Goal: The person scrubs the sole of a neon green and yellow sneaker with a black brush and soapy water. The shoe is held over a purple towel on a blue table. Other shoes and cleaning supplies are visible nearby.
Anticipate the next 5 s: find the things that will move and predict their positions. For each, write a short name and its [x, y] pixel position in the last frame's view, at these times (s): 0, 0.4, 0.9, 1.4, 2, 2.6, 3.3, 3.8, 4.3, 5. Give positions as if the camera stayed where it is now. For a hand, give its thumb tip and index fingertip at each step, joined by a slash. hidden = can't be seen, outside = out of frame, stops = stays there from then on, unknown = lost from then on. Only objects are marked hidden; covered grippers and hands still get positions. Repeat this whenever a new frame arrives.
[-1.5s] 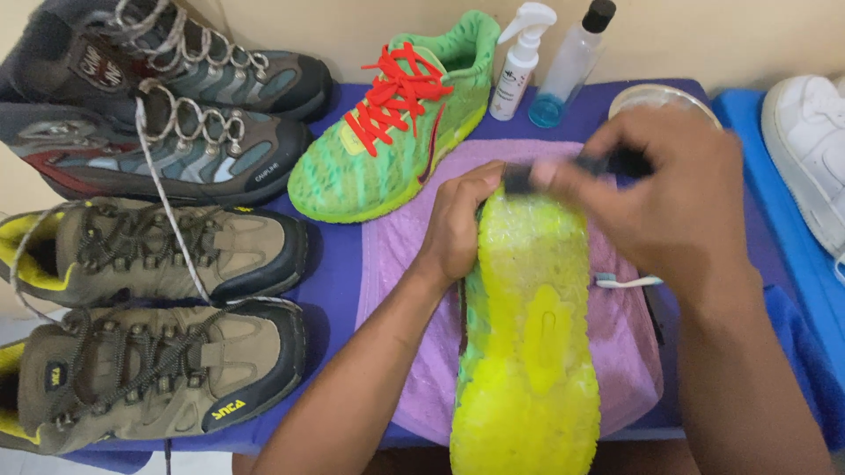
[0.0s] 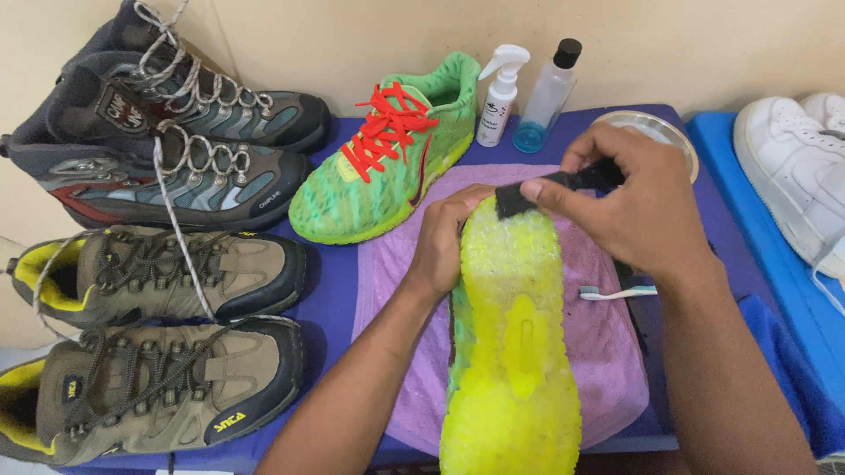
black plastic scrubbing brush: [557, 185] [518, 206] [544, 179] [537, 182] [523, 185] [537, 185] [548, 178] [532, 195] [527, 218] [533, 202]
left hand: [471, 201]/[512, 199] [471, 201]/[513, 201] [468, 201]/[510, 188] [472, 202]/[510, 194] [463, 204]/[494, 208] [471, 198]/[503, 209] [484, 197]/[520, 198] stops
right hand: [528, 186]/[567, 177] [489, 215]/[526, 194] [517, 179]/[555, 175] [499, 189]/[543, 173] [491, 187]/[528, 175] [504, 185]/[544, 177] [522, 179]/[554, 172] [500, 192]/[536, 185] [494, 223]/[526, 208] [503, 205]/[542, 193]

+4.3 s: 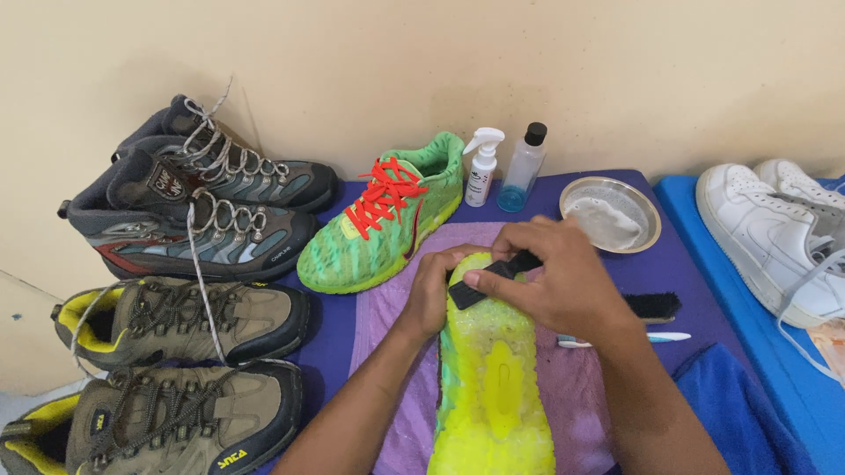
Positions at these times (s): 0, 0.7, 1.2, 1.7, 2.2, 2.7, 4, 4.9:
black plastic scrubbing brush: [496, 274] [501, 261] [490, 283] [536, 255] [535, 267] [510, 307] [510, 323] [500, 397]
right hand: [468, 279]/[496, 265] [476, 263]/[508, 253] [463, 291]/[492, 271] [512, 260]/[532, 248] [507, 278]/[529, 264] [482, 333]/[508, 300] [479, 350]/[506, 318] [467, 431]/[496, 392]

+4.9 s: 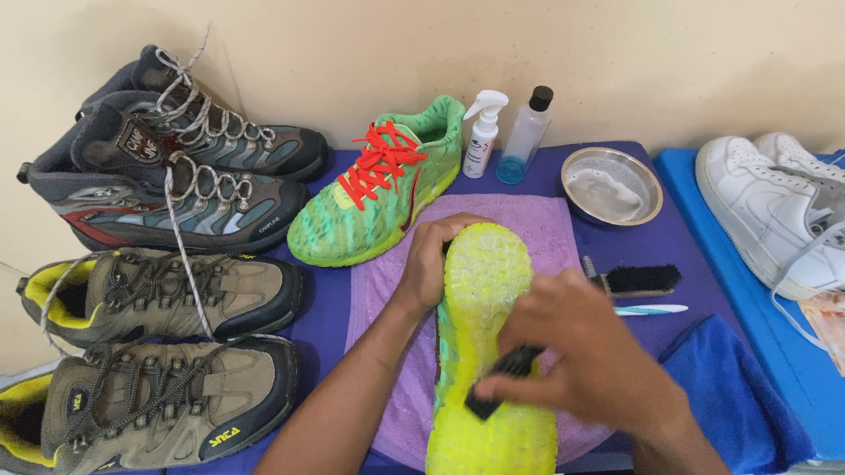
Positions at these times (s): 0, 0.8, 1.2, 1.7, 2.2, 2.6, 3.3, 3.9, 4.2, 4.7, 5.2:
black plastic scrubbing brush: [508, 369] [534, 362] [572, 334] [552, 370] [537, 320] [545, 346] [541, 351] [552, 313] [538, 401] [576, 400] [546, 443]
right hand: [474, 404]/[503, 364] [501, 389]/[525, 356] [543, 352]/[565, 327] [523, 401]/[548, 365] [504, 334]/[535, 309] [512, 368]/[543, 339] [507, 377]/[536, 347] [518, 318]/[551, 304] [504, 433]/[534, 396] [544, 420]/[566, 399] [506, 467]/[535, 434]

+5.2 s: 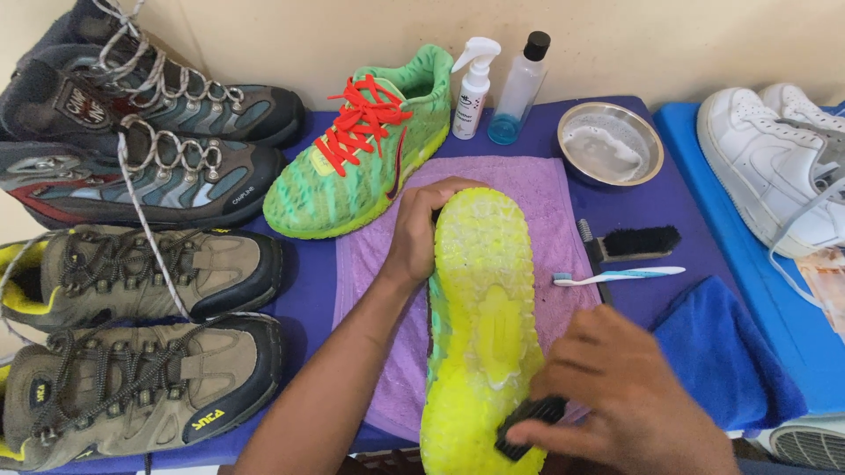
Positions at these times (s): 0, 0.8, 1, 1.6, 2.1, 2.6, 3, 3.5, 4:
neon green sneaker with yellow sole: [483, 332] [479, 329] [477, 329] [484, 330] [482, 328] [486, 325] [485, 312] [494, 316] [495, 316]
black plastic scrubbing brush: [541, 413] [477, 418] [473, 373] [451, 370] [519, 325] [531, 252] [515, 235] [513, 273] [535, 220]
left hand: [445, 194]/[490, 195] [447, 193]/[490, 194] [447, 193]/[489, 193] [446, 194]/[488, 194] [432, 185]/[478, 189] [419, 171]/[468, 176] [399, 163]/[445, 161] [424, 168]/[468, 172] [425, 167]/[471, 176]
right hand: [500, 438]/[530, 403] [434, 442]/[478, 401] [432, 394]/[478, 358] [410, 391]/[448, 347] [481, 349]/[511, 309] [508, 235]/[518, 242] [492, 216]/[505, 218] [476, 287]/[526, 255] [500, 222]/[543, 204]

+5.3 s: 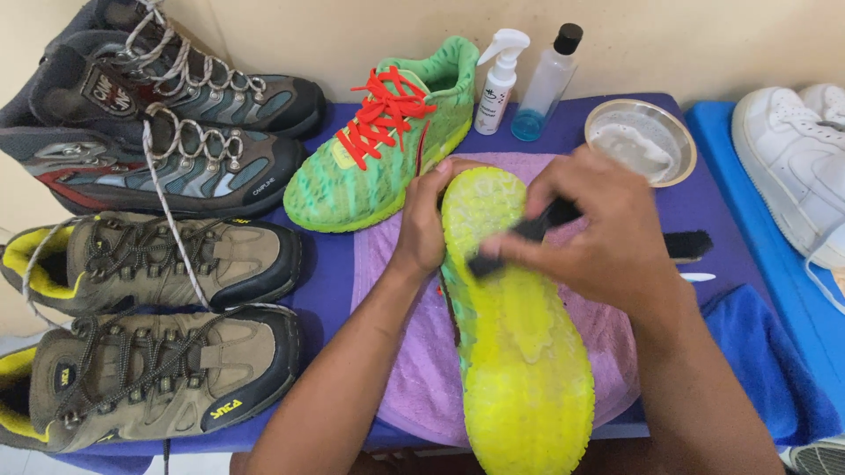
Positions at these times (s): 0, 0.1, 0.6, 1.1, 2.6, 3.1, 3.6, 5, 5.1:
black plastic scrubbing brush: [528, 232] [525, 232] [585, 180] [545, 203] [584, 299] [541, 369] [528, 385] [671, 141] [682, 136]
left hand: [446, 163]/[490, 174] [448, 163]/[494, 175] [446, 162]/[494, 172] [447, 165]/[492, 176] [447, 168]/[490, 172] [447, 166]/[492, 174] [445, 166]/[491, 172] [470, 181]/[501, 171] [469, 177]/[502, 169]
right hand: [482, 247]/[531, 216] [485, 240]/[527, 211] [577, 154]/[594, 170] [514, 193]/[550, 194] [558, 290]/[580, 293] [512, 375]/[561, 359] [494, 392]/[546, 373] [684, 163]/[692, 129] [689, 159]/[698, 129]

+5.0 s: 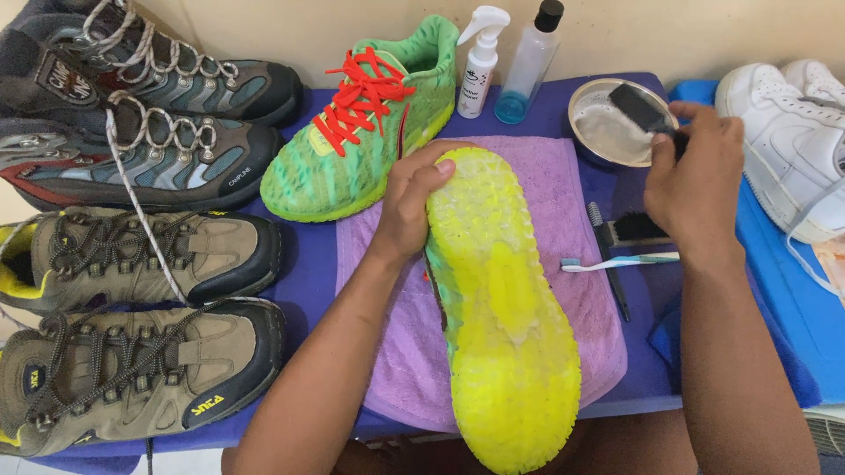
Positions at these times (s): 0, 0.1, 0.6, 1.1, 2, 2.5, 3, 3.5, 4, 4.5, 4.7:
black plastic scrubbing brush: [652, 120] [662, 115] [623, 160] [529, 177] [510, 221] [518, 143] [486, 190] [517, 153] [552, 250] [539, 312] [499, 386]
left hand: [448, 165]/[481, 154] [447, 161]/[482, 152] [439, 142]/[481, 155] [443, 148]/[476, 155] [443, 150]/[472, 157] [447, 151]/[476, 159] [443, 152]/[469, 159] [447, 151]/[477, 160] [440, 155]/[471, 163] stops
right hand: [665, 142]/[673, 107] [669, 138]/[678, 107] [634, 172]/[635, 154] [508, 177]/[539, 173] [485, 233]/[519, 212] [482, 137]/[542, 139] [441, 178]/[501, 173] [477, 128]/[534, 151] [507, 234]/[559, 242] [495, 296]/[565, 298] [448, 386]/[517, 367]

